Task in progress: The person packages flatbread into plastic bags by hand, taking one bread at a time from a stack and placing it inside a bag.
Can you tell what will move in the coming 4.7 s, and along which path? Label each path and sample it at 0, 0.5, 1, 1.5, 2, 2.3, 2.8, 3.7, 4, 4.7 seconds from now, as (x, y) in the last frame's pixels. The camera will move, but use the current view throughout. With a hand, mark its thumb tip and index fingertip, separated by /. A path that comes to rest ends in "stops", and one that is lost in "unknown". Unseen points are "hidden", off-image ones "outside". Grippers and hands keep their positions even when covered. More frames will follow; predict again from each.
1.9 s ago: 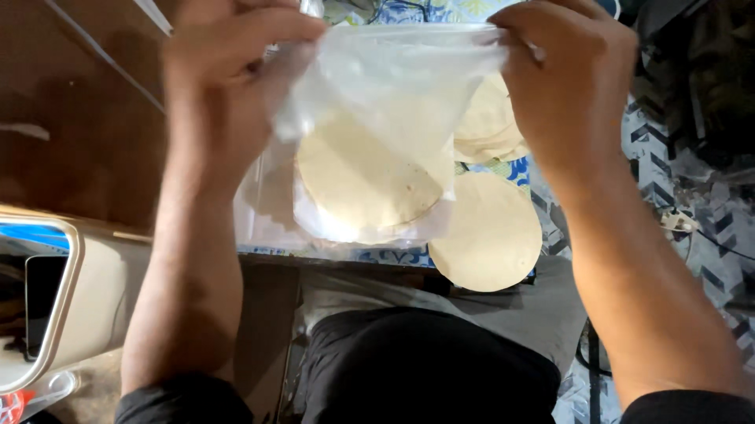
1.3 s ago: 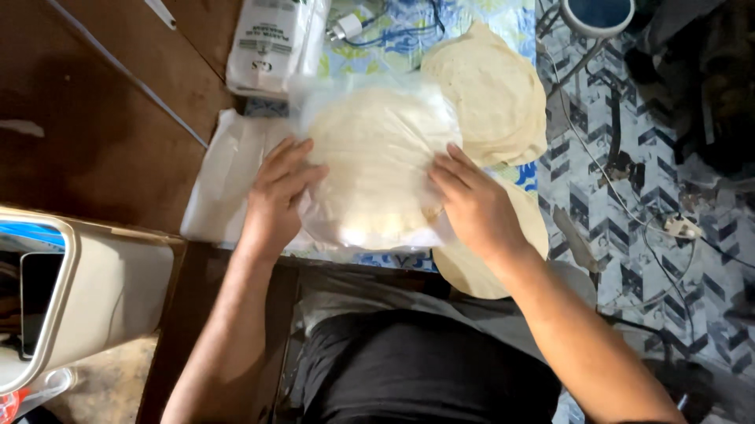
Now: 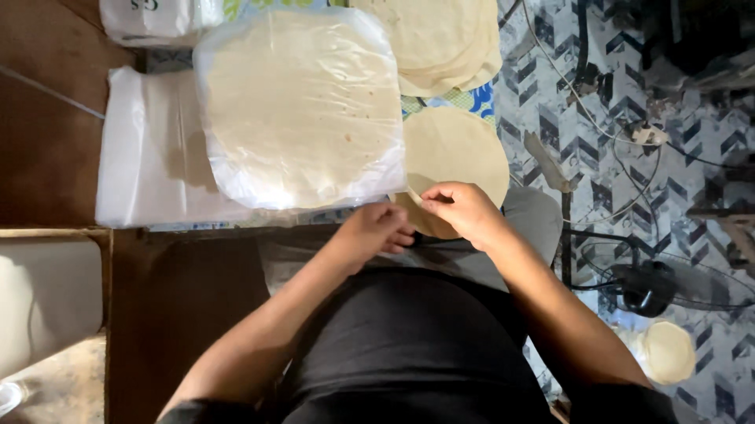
pale round flatbread: (454, 163) (457, 161) (463, 158) (459, 159) (522, 138) (646, 65) (465, 155) stops
left hand: (400, 213)/(401, 207) (415, 203)/(412, 202) (411, 202)/(413, 202) (408, 201)/(405, 206) (397, 209)/(398, 209) (406, 208)/(408, 206) (422, 173)/(416, 182) (430, 190)/(426, 188) (443, 207)/(435, 198) (437, 201)/(435, 201)
right hand: (420, 206)/(420, 204) (419, 210)/(419, 210) (412, 215)/(417, 205) (428, 198)/(430, 200) (596, 109)/(587, 100) (704, 14)/outside (461, 211)/(454, 204) (440, 208)/(438, 200) stops

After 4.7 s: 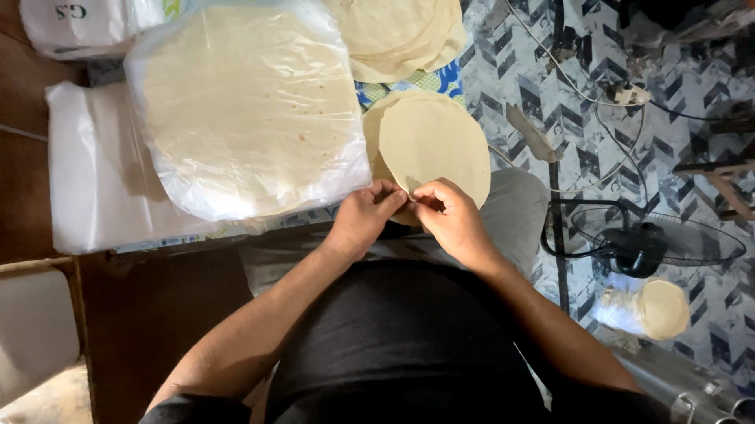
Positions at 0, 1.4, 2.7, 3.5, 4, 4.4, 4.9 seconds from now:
pale round flatbread: (434, 146) (454, 166) (600, 195) (235, 122) (243, 124) stops
pale round flatbread: hidden (428, 174) (368, 139) (385, 142) stops
clear plastic sheet: hidden hidden hidden hidden (140, 169) (0, 84) (206, 41)
left hand: (408, 197)/(408, 196) (425, 164)/(424, 168) (405, 146)/(416, 127) (159, 167)/(143, 157) (136, 197)/(137, 189) (53, 154)/(41, 179) outside
right hand: (410, 208)/(412, 198) (453, 164)/(449, 165) (686, 159)/(670, 134) (338, 102)/(359, 67) (405, 121)/(396, 119) (308, 144)/(282, 101) (314, 74)/(321, 80)

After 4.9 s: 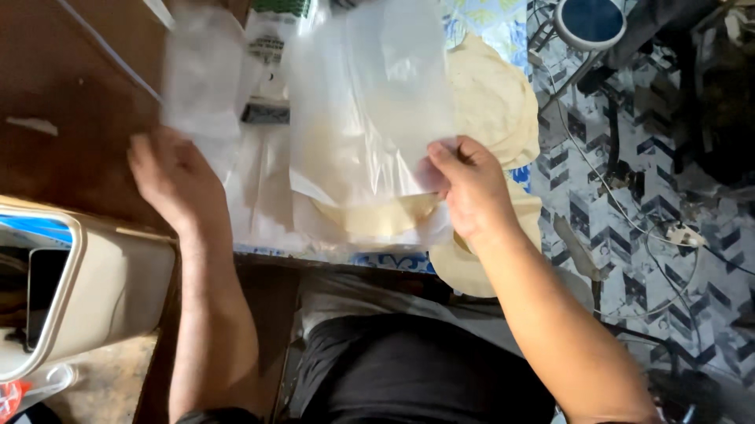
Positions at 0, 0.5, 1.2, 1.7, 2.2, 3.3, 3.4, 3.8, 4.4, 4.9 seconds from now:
pale round flatbread: (517, 218) (517, 218) (517, 218) (517, 218) (517, 218) (487, 199) (493, 194) (507, 224) (376, 129) (362, 162)
clear plastic sheet: (368, 106) (374, 147) (367, 142) (370, 141) (369, 89) (377, 162) (377, 162) (377, 162) (377, 162) hidden
clear plastic sheet: (206, 82) (189, 112) (161, 157) (288, 225) (268, 184) (251, 325) (290, 354) (444, 330) (296, 258) (285, 245)
left hand: (178, 138)/(179, 144) (389, 195)/(384, 175) (54, 183)/(98, 180) (309, 174)/(312, 153) (289, 121)/(298, 106) (277, 290)/(288, 282) (328, 323)/(343, 312) (383, 218)/(471, 236) (313, 151)/(291, 95) (308, 181)/(296, 138)
right hand: (432, 147)/(434, 152) (419, 161)/(431, 174) (432, 165)/(438, 162) (428, 173)/(447, 133) (445, 115)/(447, 89) (484, 227)/(481, 221) (508, 210)/(501, 202) (672, 200)/(580, 176) (467, 129)/(476, 89) (422, 164)/(421, 145)

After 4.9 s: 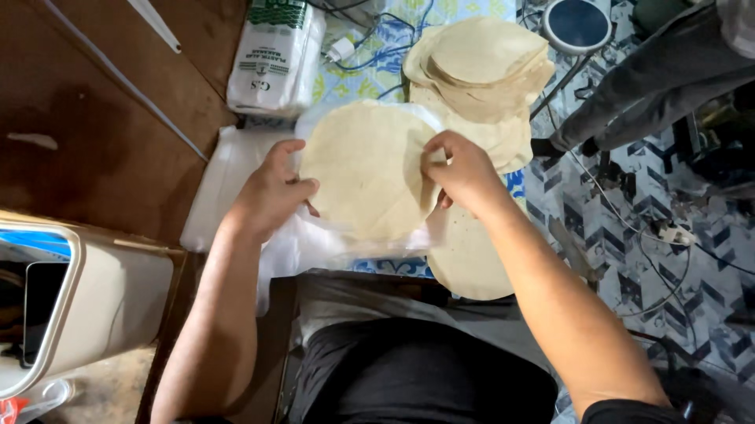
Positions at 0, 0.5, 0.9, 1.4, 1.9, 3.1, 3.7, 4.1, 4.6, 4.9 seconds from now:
clear plastic sheet: (295, 250) (378, 253) (418, 214) (373, 168) stops
pale round flatbread: (472, 253) (472, 253) (472, 253) (472, 253) (472, 253) (491, 226) (483, 232) (614, 253) (572, 236) (433, 215)
left hand: (316, 187)/(304, 146) (319, 169)/(342, 138) (327, 183)/(336, 170) (316, 115)/(312, 124) (276, 94)/(297, 98) (462, 278)/(457, 268) (449, 284)/(449, 253) (440, 290)/(449, 253) (435, 209)/(492, 232) (361, 209)/(366, 179)
right hand: (428, 170)/(426, 152) (408, 215)/(398, 191) (442, 162)/(440, 139) (425, 130)/(433, 117) (466, 143)/(476, 133) (448, 263)/(451, 240) (491, 249)/(493, 250) (706, 251)/(699, 249) (647, 265)/(637, 223) (529, 210)/(515, 172)

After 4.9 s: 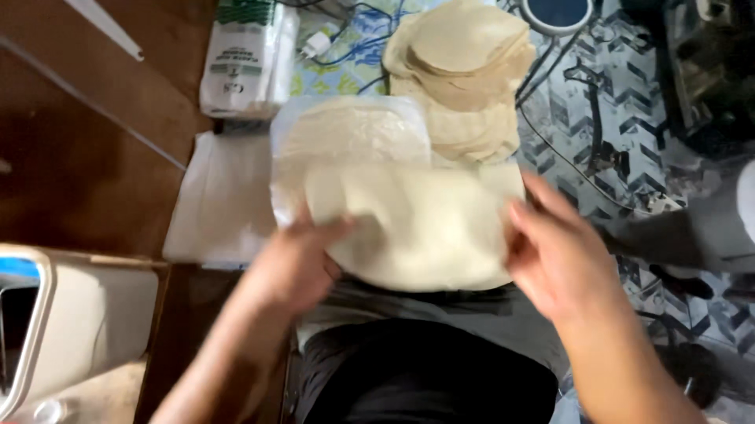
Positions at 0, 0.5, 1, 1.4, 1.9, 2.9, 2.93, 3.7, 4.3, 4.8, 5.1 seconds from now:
pale round flatbread: (413, 226) (345, 173) (352, 171) stops
clear plastic sheet: hidden hidden (223, 187) (236, 151) (326, 140) (352, 176) (350, 177) (352, 168) stops
brown-spotted flatbread: (471, 246) (471, 246) (471, 246) (471, 246) (471, 246) (471, 246) (471, 246) (471, 246) (473, 222) stops
left hand: (342, 221)/(347, 187) (293, 183)/(267, 159) (241, 205)/(240, 204) (213, 220)/(205, 192) (270, 176)/(246, 163) (290, 219)/(280, 203) (290, 220)/(280, 204) (253, 209)/(246, 208) (437, 258)/(434, 254) (445, 258)/(445, 261) (447, 263)/(446, 266)
right hand: (516, 209)/(500, 169) (414, 160)/(424, 142) (445, 183)/(449, 179) (370, 222)/(356, 168) (388, 150)/(396, 156) (417, 168)/(444, 121) (405, 184)/(422, 136) (453, 273)/(460, 271) (459, 257)/(457, 258) (451, 269)/(457, 264) (455, 269)/(454, 266)

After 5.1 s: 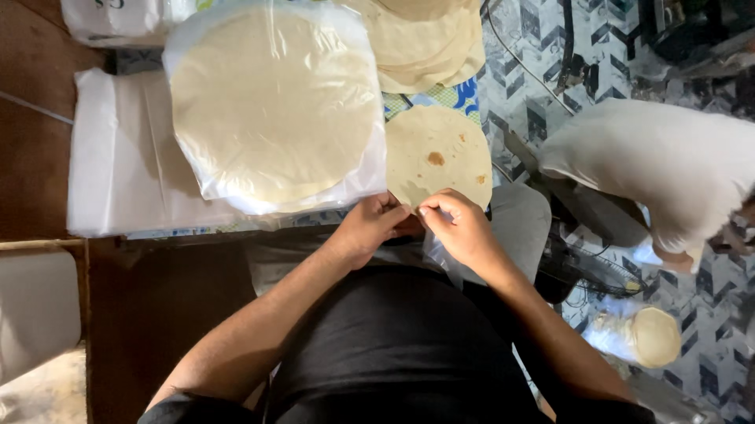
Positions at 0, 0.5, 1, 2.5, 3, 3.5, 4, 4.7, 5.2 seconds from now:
brown-spotted flatbread: (438, 157) (459, 151) (470, 147) (439, 246) (261, 103) (273, 112) (267, 104) stops
clear plastic sheet: (442, 256) (444, 247) (447, 246) (534, 342) (400, 182) (426, 188) (379, 181) (283, 86) (276, 104)
left hand: (411, 207)/(411, 210) (418, 218)/(416, 211) (413, 170)/(410, 170) (361, 247)/(371, 176) (209, 146)/(189, 117) (224, 162)/(154, 127) (337, 196)/(324, 135) (197, 131)/(190, 97) (209, 132)/(184, 87)
right hand: (421, 212)/(419, 209) (418, 213)/(418, 199) (431, 172)/(428, 164) (558, 193)/(502, 175) (339, 85)/(359, 61) (374, 100)/(390, 75) (482, 87)/(449, 84) (440, 10)/(362, 62) (359, 102)/(365, 81)

